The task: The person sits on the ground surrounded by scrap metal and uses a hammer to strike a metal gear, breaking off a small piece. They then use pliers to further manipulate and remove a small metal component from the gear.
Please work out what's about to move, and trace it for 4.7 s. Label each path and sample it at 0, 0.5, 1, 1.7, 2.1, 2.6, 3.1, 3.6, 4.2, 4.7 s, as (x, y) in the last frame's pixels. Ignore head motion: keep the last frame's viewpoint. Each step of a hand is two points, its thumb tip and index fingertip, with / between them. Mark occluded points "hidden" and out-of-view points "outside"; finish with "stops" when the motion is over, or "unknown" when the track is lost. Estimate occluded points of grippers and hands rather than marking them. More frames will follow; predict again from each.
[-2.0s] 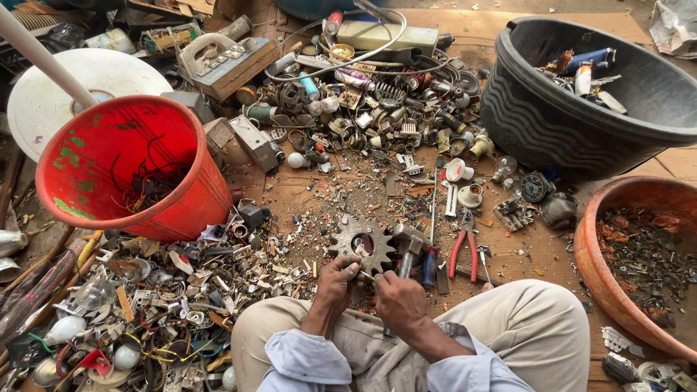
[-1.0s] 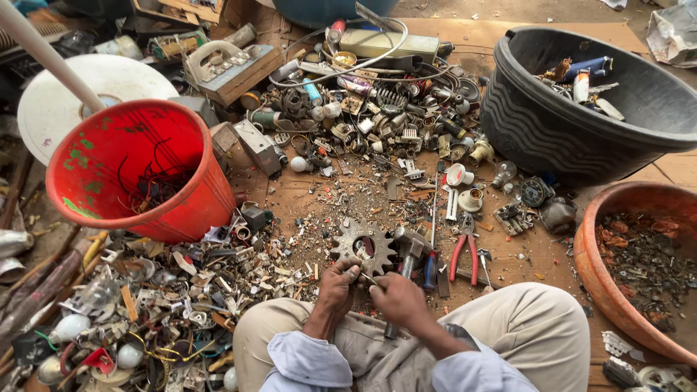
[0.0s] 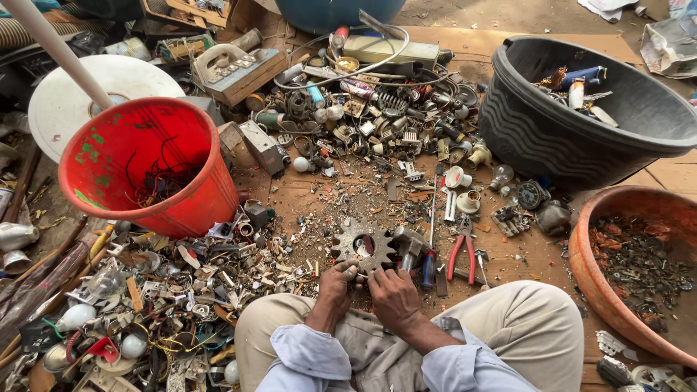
small thin green screwdriver: (367, 277) (385, 263) (385, 263) (386, 262) (386, 262) (390, 262) (391, 260) (390, 262) stops
left hand: (353, 267)/(356, 263) (358, 266)/(362, 262) (362, 267)/(367, 262) (362, 266)/(367, 262) (363, 266)/(367, 262) (360, 266)/(364, 262) (366, 266)/(374, 268) (366, 266)/(369, 264) (364, 264)/(370, 261) (364, 267)/(369, 267)
right hand: (375, 287)/(372, 274) (373, 273)/(369, 272) (371, 269)/(368, 268) (372, 267)/(371, 267) (373, 267)/(371, 268) (375, 267)/(374, 265) (379, 260)/(377, 261) (376, 264)/(373, 266) (374, 267)/(370, 266) (377, 272)/(371, 264)

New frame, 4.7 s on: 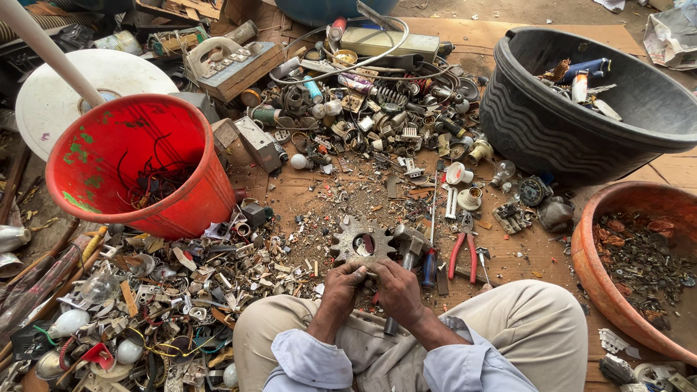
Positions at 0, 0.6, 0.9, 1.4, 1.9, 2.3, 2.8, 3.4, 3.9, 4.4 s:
small thin green screwdriver: (386, 265) (383, 266) (369, 280) (370, 276) (373, 277) (369, 277) (369, 280) (382, 265) (377, 261) (382, 262)
right hand: (377, 274)/(372, 265) (380, 279)/(374, 263) (375, 293)/(362, 281) (373, 287)/(363, 279) (384, 284)/(373, 281) (376, 287)/(370, 273) (372, 288)/(366, 277) (379, 272)/(374, 269) (375, 270)/(369, 269) (378, 272)/(374, 268)

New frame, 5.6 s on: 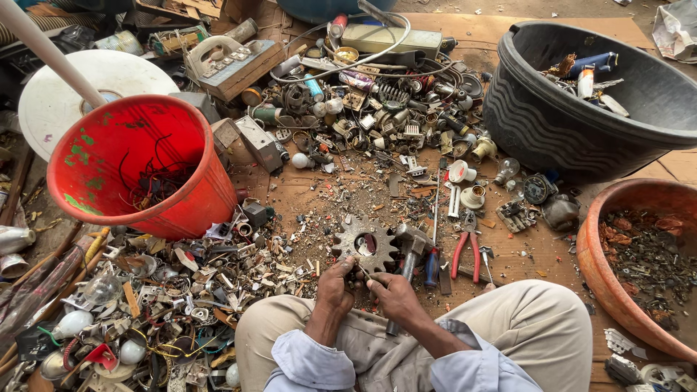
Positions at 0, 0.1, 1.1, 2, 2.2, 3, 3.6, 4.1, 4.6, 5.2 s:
small metal component: (355, 271) (355, 271) (355, 273) (354, 272) (353, 272) (353, 272) (353, 274) (361, 279) (365, 285) (362, 284)
small thin green screwdriver: (367, 275) (367, 275) (367, 277) (368, 279) (372, 278) (370, 279) (369, 277) (375, 283) (381, 288) (381, 292)
left hand: (347, 258)/(355, 259) (348, 258)/(356, 260) (348, 260)/(356, 260) (347, 259)/(353, 258) (346, 258)/(352, 258) (346, 258)/(352, 259) (346, 261)/(351, 260) (354, 269)/(359, 271) (365, 274)/(369, 272) (355, 269)/(360, 269)
right hand: (368, 282)/(362, 284) (368, 281)/(361, 284) (364, 284)/(364, 282) (364, 290)/(374, 288) (368, 283)/(372, 274) (369, 286)/(379, 278) (365, 279)/(377, 274) (373, 278)/(370, 275) (370, 291)/(371, 286) (374, 288)/(369, 279)

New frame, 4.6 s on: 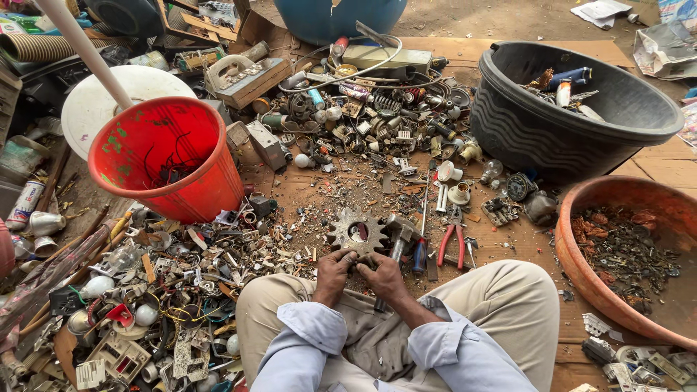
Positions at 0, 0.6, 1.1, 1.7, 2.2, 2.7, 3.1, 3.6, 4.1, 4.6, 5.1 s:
red-handled pliers: (453, 232) (453, 232) (453, 232) (453, 232) (453, 232) (453, 232) (453, 232) (453, 232) (452, 227) (447, 230) (416, 222)
small metal component: (354, 262) (351, 261) (348, 256) (356, 254) (362, 254) (365, 256) (362, 254) (347, 251) (346, 249) (341, 244) (339, 244)
small thin green screwdriver: (367, 262) (366, 263) hidden hidden (378, 245) (383, 244) (386, 244) (391, 244) stops
left hand: (354, 253)/(358, 252) (346, 248)/(350, 249) (346, 247)/(352, 244) (354, 248)/(360, 245) (361, 255)/(364, 251) (360, 252)/(367, 251) (359, 250)/(364, 249) (348, 245)/(353, 245) (343, 241)/(346, 239) (338, 237)/(342, 233) (337, 234)/(342, 233)
right hand: (358, 266)/(359, 262) (361, 261)/(357, 254) (423, 231)/(419, 226) (389, 246)/(385, 236) (368, 247)/(369, 249) (374, 250)/(374, 257) (368, 251)/(364, 260) (395, 241)/(395, 238) (431, 237)/(447, 225) (435, 234)/(447, 242) (422, 244)/(412, 212)

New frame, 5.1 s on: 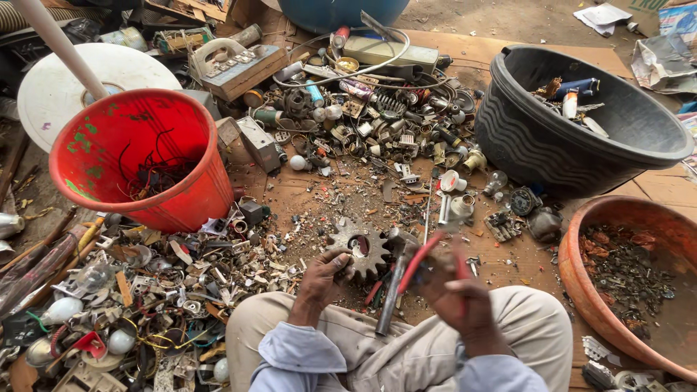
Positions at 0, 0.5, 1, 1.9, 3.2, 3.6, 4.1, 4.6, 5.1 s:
red-handled pliers: (438, 253) (372, 298) (372, 299) (377, 303) (378, 303) (379, 304) (411, 322) (406, 299) (398, 293)
small metal component: (345, 265) (343, 266) (344, 265) (344, 270) (345, 271) (348, 270) (365, 298) (362, 278) (352, 267)
left hand: (343, 253)/(348, 252) (339, 258)/(345, 257) (342, 260)/(348, 259) (344, 264)/(349, 264) (345, 262)/(348, 275) (346, 263)/(349, 275) (367, 292)/(358, 304) (360, 274)/(358, 296) (352, 260)/(363, 270)
right hand: (449, 283)/(435, 243) (387, 335)/(376, 321) (387, 335)/(376, 321) (397, 338)/(381, 327) (395, 342)/(392, 337) (391, 343)/(392, 337) (449, 356)/(430, 353) (429, 341)/(419, 332) (410, 328)/(398, 316)

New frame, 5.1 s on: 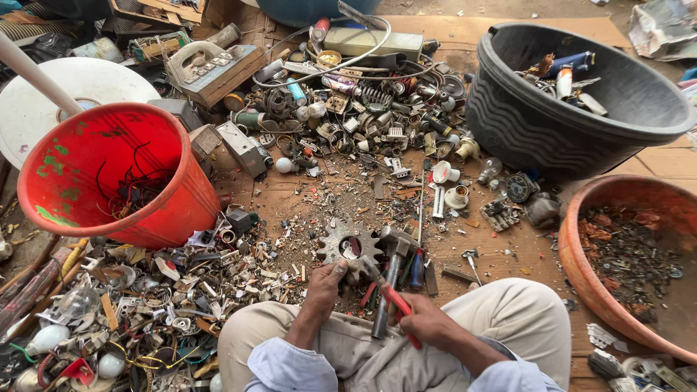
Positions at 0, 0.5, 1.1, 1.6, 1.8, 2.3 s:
red-handled pliers: (389, 294) (398, 292) (367, 308) (366, 306) (365, 305) (367, 293)
right hand: (404, 327)/(392, 315) (410, 318)/(395, 303) (381, 339)/(367, 324) (380, 341)/(373, 330) (384, 343)/(375, 331) (379, 327)/(371, 318)

